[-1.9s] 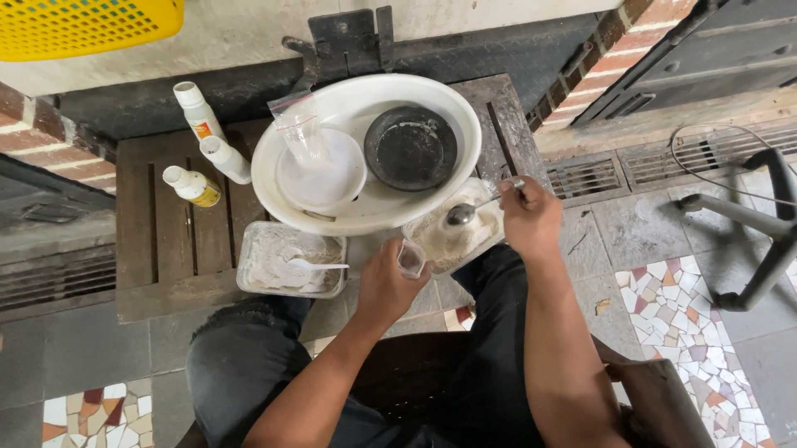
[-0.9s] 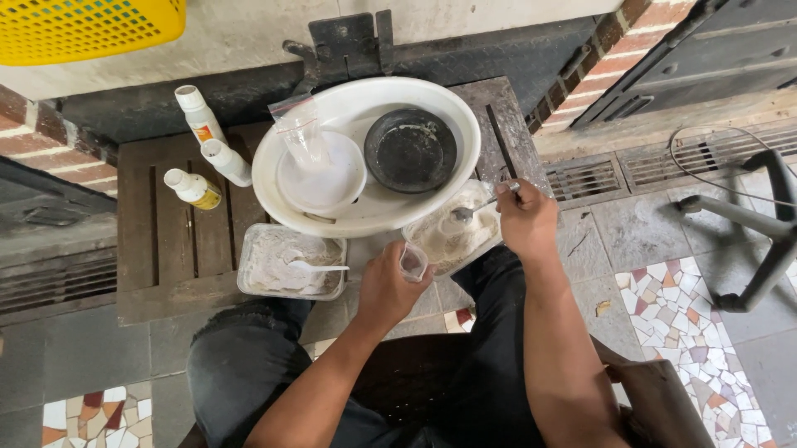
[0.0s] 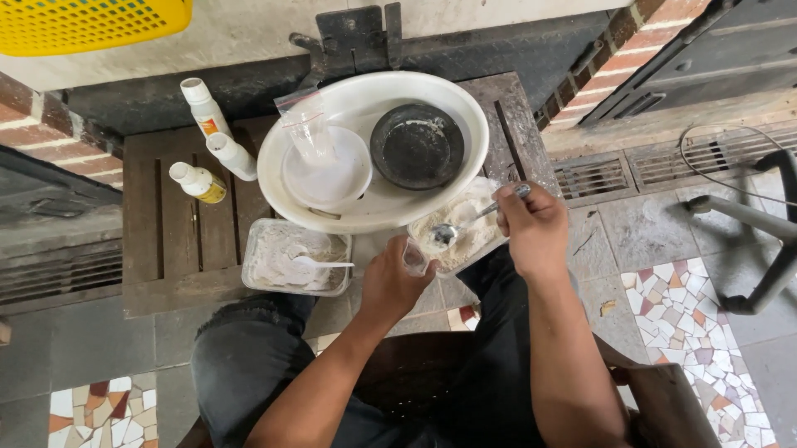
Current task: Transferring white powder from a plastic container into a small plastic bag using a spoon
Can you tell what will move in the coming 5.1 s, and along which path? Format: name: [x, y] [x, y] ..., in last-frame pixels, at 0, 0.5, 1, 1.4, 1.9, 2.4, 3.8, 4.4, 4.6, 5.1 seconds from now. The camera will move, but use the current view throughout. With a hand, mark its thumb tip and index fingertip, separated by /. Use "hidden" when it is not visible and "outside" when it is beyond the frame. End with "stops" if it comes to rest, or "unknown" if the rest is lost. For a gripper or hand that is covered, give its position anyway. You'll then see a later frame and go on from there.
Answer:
metal spoon: [476, 217] [444, 240] [454, 214] [471, 207] [485, 196] [497, 190] [516, 196] [462, 229] [436, 239] [439, 245]
right hand: [509, 192]/[498, 202] [460, 228]/[450, 231] [479, 208]/[468, 203] [495, 202]/[487, 205] [516, 187]/[502, 195] [529, 184]/[513, 197] [556, 177]/[542, 186] [499, 204]/[486, 215] [452, 224]/[443, 225] [460, 234]/[457, 242]

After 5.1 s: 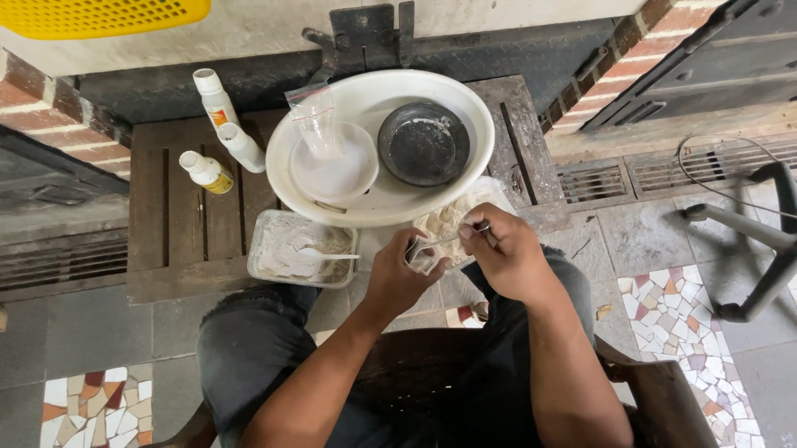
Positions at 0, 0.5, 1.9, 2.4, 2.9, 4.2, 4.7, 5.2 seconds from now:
metal spoon: [445, 240] [449, 237] [498, 200] [494, 202] [517, 196] [491, 202] [496, 195] [501, 201]
right hand: [466, 230]/[463, 237] [473, 224]/[472, 232] [522, 183]/[514, 188] [522, 184]/[510, 192] [562, 175]/[545, 194] [514, 185]/[506, 195] [522, 178]/[511, 182] [518, 188]/[516, 192]

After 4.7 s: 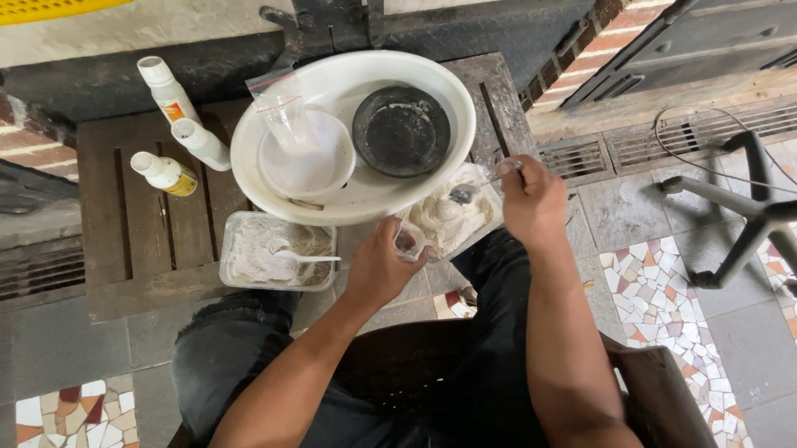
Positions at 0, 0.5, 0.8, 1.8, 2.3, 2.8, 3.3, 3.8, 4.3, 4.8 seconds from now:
metal spoon: [482, 184] [487, 190] [496, 181] [505, 180] [479, 199] [441, 218] [433, 231] [442, 220] [469, 194] [478, 193]
right hand: [508, 165]/[497, 170] [504, 175]/[502, 179] [526, 165]/[514, 173] [536, 160]/[522, 172] [519, 169]/[500, 188] [466, 199]/[457, 207] [453, 217]/[447, 225] [466, 202]/[455, 215] [492, 172]/[487, 183] [503, 171]/[495, 174]

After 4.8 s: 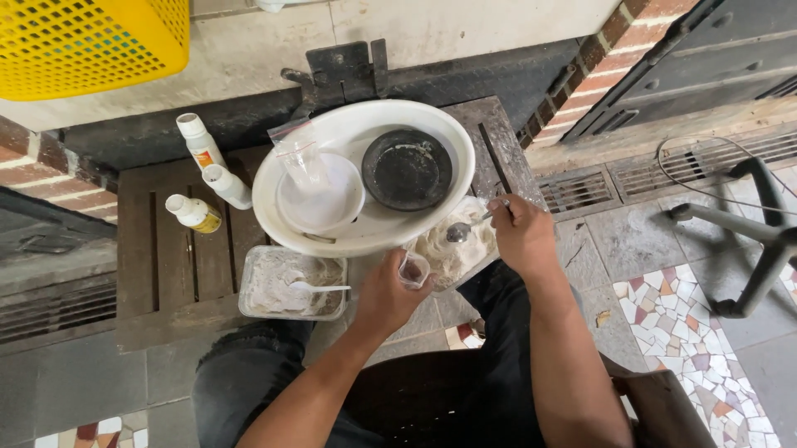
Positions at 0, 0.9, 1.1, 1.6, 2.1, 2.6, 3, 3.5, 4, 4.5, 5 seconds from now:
metal spoon: [477, 223] [482, 213] [480, 214] [493, 210] [464, 235] [468, 229] [474, 226] stops
small clear plastic bag: [413, 270] [412, 269] [412, 270] [412, 268] [413, 268] [411, 269] [413, 272] [414, 274] [405, 270] [418, 245] [441, 247]
left hand: [434, 280]/[413, 264] [434, 278]/[411, 264] [434, 277]/[411, 263] [433, 277]/[410, 261] [432, 279]/[410, 263] [429, 276]/[405, 261] [432, 283]/[410, 265] [438, 278]/[412, 259] [418, 275]/[406, 265] [446, 279]/[408, 242] [462, 294]/[405, 231]
right hand: [499, 202]/[492, 204] [505, 199]/[496, 203] [502, 199]/[495, 205] [522, 198]/[507, 201] [498, 208]/[482, 221] [499, 210]/[490, 219] [500, 212]/[493, 217] [500, 211]/[518, 208] [412, 285]/[410, 285] [429, 251]/[429, 263] [451, 247]/[458, 256]

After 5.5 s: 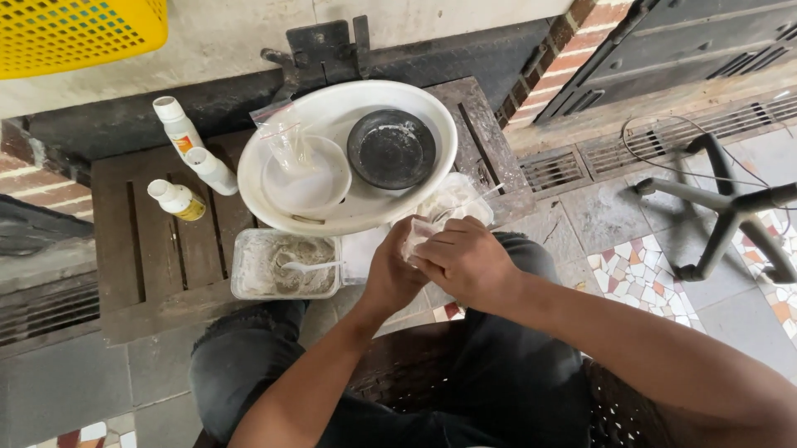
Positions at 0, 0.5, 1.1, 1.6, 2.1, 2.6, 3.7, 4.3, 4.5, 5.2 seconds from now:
metal spoon: [470, 202] [470, 202] [456, 207] [459, 197] [465, 187] [461, 198] [463, 198] [430, 219] [430, 213] [459, 202]
small clear plastic bag: [417, 241] [412, 244] [405, 245] [402, 248] stops
left hand: [448, 265]/[427, 218] [439, 264]/[417, 230] [429, 261]/[409, 236] [427, 262]/[403, 233] [426, 263]/[403, 235] [427, 261]/[403, 233] [418, 256]/[393, 233] [427, 257]/[407, 228] [426, 256]/[405, 229] [425, 259]/[404, 235]
right hand: [417, 258]/[425, 260] [486, 192]/[492, 160] [465, 201]/[473, 211] [465, 185]/[481, 196] [473, 178]/[484, 188] [467, 193]/[477, 201] [480, 188]/[482, 193] [441, 209]/[452, 225] [447, 202]/[457, 220] [474, 195]/[479, 200]

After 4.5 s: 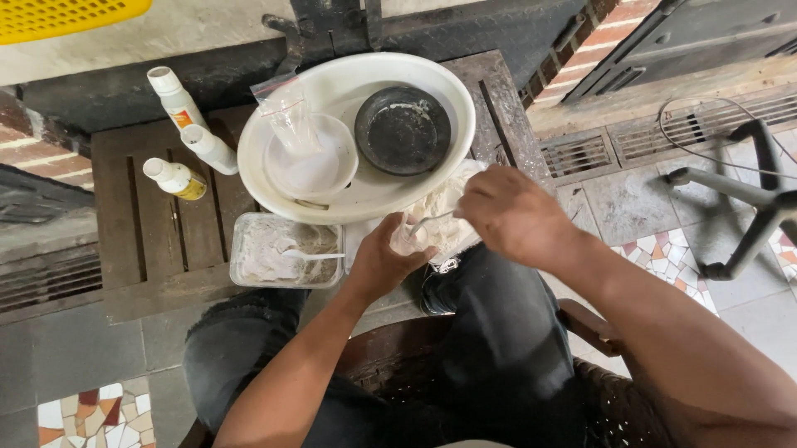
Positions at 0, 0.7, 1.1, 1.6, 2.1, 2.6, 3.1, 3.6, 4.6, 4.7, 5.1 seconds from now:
metal spoon: [440, 217] [473, 198] [482, 190] [486, 189] [464, 208] [436, 225] [467, 188] [466, 199] [442, 225] [432, 238] [476, 192]
right hand: [459, 200]/[470, 219] [491, 188]/[496, 193] [496, 180]/[500, 188] [510, 179]/[511, 188] [488, 193]/[492, 201] [455, 214]/[457, 226] [486, 184]/[492, 186] [481, 194]/[489, 196] [461, 216]/[465, 221] [448, 225]/[459, 236] [499, 184]/[509, 183]

